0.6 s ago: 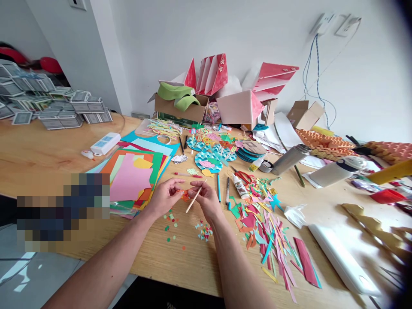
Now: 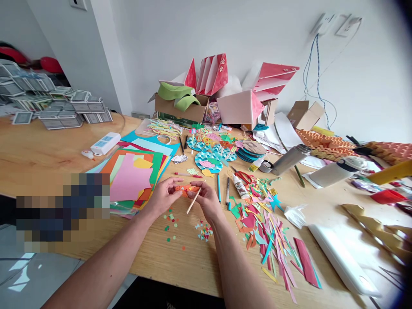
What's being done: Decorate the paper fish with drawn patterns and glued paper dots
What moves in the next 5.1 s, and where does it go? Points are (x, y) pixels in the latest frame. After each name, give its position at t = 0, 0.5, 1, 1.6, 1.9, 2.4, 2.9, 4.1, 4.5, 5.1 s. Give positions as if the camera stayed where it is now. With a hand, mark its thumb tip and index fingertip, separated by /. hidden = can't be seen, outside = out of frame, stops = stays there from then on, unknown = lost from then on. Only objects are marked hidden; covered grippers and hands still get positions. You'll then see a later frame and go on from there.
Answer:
orange paper fish with dots: (187, 191) (187, 188) (187, 188) (202, 174) (206, 162) (205, 162) stops
thin wooden stick: (194, 201) (201, 194) (202, 192) (217, 179) (209, 161) (207, 155) (253, 239) (214, 271) (206, 262) (225, 255)
left hand: (184, 192)/(185, 181) (184, 190)/(184, 181) (181, 189)/(182, 180) (176, 183)/(176, 175) (176, 181)/(174, 173) (175, 180)/(174, 174) (174, 179)/(176, 175) (184, 221)/(215, 218) (182, 219)/(211, 215) (174, 219)/(203, 211)
right hand: (186, 193)/(190, 185) (194, 186)/(197, 183) (196, 186)/(199, 183) (212, 174)/(215, 172) (210, 161)/(210, 158) (213, 153)/(211, 154) (241, 201)/(234, 216) (194, 247)/(200, 243) (188, 236)/(195, 235) (211, 228)/(215, 228)

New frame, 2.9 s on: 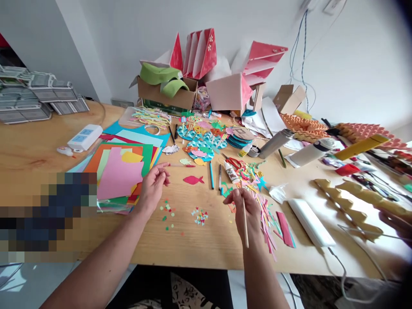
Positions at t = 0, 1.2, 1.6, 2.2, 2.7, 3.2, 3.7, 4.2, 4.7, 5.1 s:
thin wooden stick: (245, 220) (213, 252) (205, 245) (221, 237) (234, 242) (234, 215) (197, 190) (187, 177) (185, 173) (203, 176)
left hand: (168, 172)/(170, 167) (184, 216)/(213, 208) (182, 213)/(209, 205) (174, 214)/(200, 202) (181, 201)/(184, 194) (216, 229)/(211, 229) (178, 203)/(176, 214) (169, 182)/(169, 188) (170, 178)/(170, 184) (185, 182)/(186, 184)
right hand: (234, 188)/(228, 201) (194, 234)/(198, 230) (187, 226)/(194, 223) (208, 215)/(211, 214) (234, 221)/(230, 218) (229, 208)/(230, 198) (224, 207)/(231, 190) (226, 209)/(223, 204) (226, 209)/(222, 206) (219, 189)/(212, 174)

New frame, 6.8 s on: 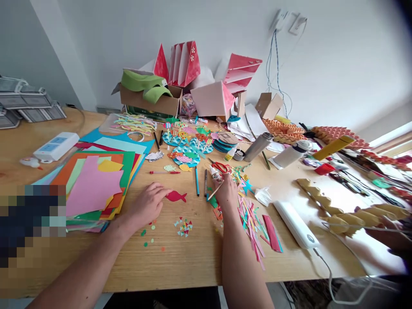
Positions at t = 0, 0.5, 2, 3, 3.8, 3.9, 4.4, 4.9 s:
thin wooden stick: (216, 190) (232, 187) (190, 198) (189, 198) (197, 192) (195, 193) (192, 195) (192, 196)
small white glue bottle: (216, 175) (218, 170) (182, 181) (182, 182) (186, 180) (185, 181) stops
left hand: (156, 198)/(173, 191) (156, 197)/(170, 193) (158, 208)/(174, 205) stops
right hand: (217, 179)/(221, 175) (217, 173)/(222, 170) (176, 181)/(180, 174) (176, 181)/(180, 175) (183, 176)/(188, 174) (181, 177)/(186, 175) (178, 180)/(183, 176) (176, 181)/(182, 177)

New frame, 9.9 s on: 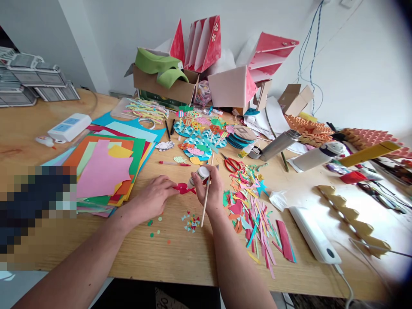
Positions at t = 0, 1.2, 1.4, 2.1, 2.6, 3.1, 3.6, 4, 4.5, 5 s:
thin wooden stick: (207, 191) (214, 191) (209, 192) (242, 180) (234, 176) (209, 171) (203, 170) (200, 170) (202, 170) (205, 171)
small white glue bottle: (199, 176) (206, 174) (202, 175) (235, 166) (224, 170) (227, 173) stops
right hand: (194, 174)/(200, 171) (202, 171)/(207, 171) (197, 172)/(203, 171) (234, 169)/(241, 171) (231, 167)/(231, 163) (192, 170)/(189, 178) (188, 176)/(187, 183) (185, 177)/(184, 184) (185, 177)/(185, 184) (188, 175)/(187, 182)

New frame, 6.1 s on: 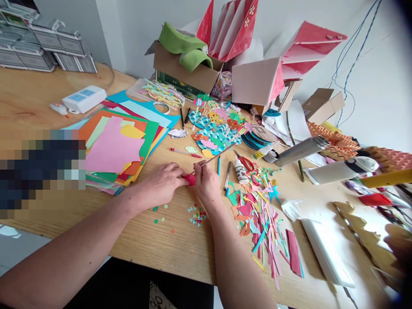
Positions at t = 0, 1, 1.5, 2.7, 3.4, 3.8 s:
thin wooden stick: (211, 159) (221, 159) (221, 160) (226, 161) (228, 162) (219, 162)
right hand: (196, 165)/(194, 171) (202, 164)/(199, 171) (203, 164)/(200, 171) (210, 165)/(207, 174) (209, 166)/(206, 176) (202, 168)/(200, 177)

